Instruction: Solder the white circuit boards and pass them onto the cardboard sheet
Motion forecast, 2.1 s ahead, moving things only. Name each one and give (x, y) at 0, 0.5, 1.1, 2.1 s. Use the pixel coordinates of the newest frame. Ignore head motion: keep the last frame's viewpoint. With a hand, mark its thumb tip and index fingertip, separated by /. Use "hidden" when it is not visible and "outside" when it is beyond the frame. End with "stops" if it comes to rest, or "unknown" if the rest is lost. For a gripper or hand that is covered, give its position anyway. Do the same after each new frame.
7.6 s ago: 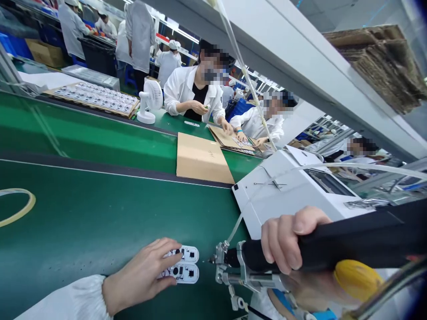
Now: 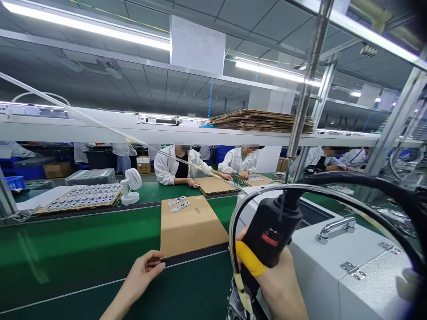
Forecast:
black electric tool with metal feeder tip: (266, 242) (224, 249) stops
left hand: (169, 260)/(164, 256) (149, 275)/(154, 281) (139, 274)/(151, 276) (142, 292)/(153, 284)

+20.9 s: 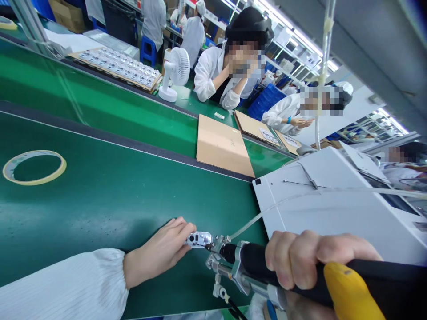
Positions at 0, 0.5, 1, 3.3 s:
black electric tool with metal feeder tip: (310, 271) outside (402, 226) hidden
white oval circuit board: (196, 240) (194, 233) (193, 232) (190, 226)
left hand: (185, 242)/(195, 239) (195, 245)/(188, 233) (170, 229)/(176, 227) (182, 226)/(178, 230)
right hand: (349, 280)/(324, 266) outside (259, 245)/(264, 233) (189, 221)/(191, 222)

